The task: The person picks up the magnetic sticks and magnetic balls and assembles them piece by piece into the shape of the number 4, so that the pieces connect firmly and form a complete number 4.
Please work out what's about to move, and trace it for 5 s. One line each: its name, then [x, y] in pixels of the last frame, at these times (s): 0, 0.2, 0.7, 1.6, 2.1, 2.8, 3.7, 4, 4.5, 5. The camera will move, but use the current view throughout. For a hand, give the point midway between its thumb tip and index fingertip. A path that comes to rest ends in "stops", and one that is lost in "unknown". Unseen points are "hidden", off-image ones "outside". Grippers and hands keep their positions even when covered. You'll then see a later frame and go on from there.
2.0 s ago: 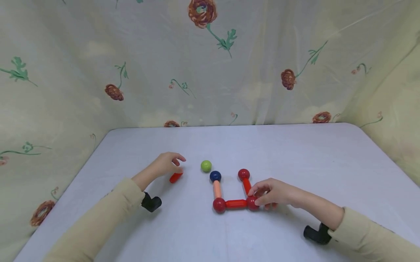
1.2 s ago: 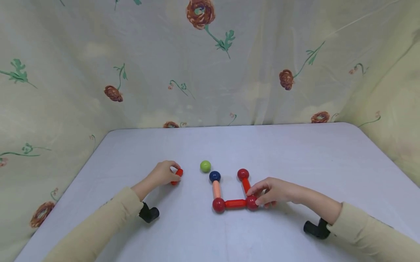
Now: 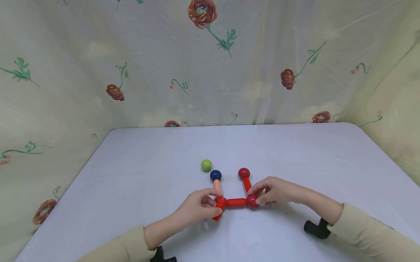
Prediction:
red magnetic stick: [219, 209] [224, 213] [247, 227] [256, 219] [257, 219] [257, 218] [257, 219] [257, 219] [257, 219] [249, 219]
left hand: [226, 199] [230, 202] [251, 216] [260, 212] [258, 211] [260, 213] [251, 200] [240, 196] [239, 199] [233, 199]

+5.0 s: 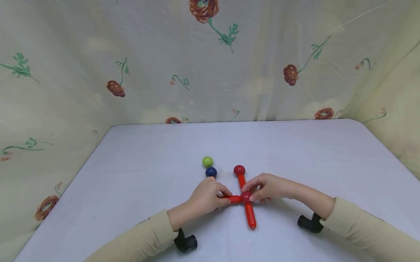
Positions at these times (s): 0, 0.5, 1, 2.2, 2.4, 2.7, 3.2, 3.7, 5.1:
red magnetic stick: [250, 216] [244, 216] [238, 215] stops
green magnetic ball: [208, 162] [208, 162] [208, 162] [208, 162] [208, 163] [210, 163] [212, 162] [223, 157] [250, 234]
magnetic stick-and-ball assembly: [232, 199] [226, 200] [220, 199] [224, 198] stops
left hand: [235, 196] [230, 196] [223, 195] [240, 195] stops
right hand: [247, 192] [242, 193] [237, 189] [211, 160] [211, 161] [212, 162] [214, 160] [225, 156] [251, 229]

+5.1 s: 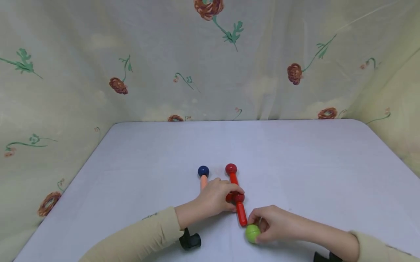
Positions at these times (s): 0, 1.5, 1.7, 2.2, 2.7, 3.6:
green magnetic ball: [253, 233] [245, 233] [246, 233] [245, 233] [245, 234] [242, 230]
left hand: [242, 197] [242, 196] [242, 197] [242, 197] [230, 189] [214, 191]
right hand: [253, 228] [250, 227] [247, 227] [248, 227] [253, 205] [240, 189]

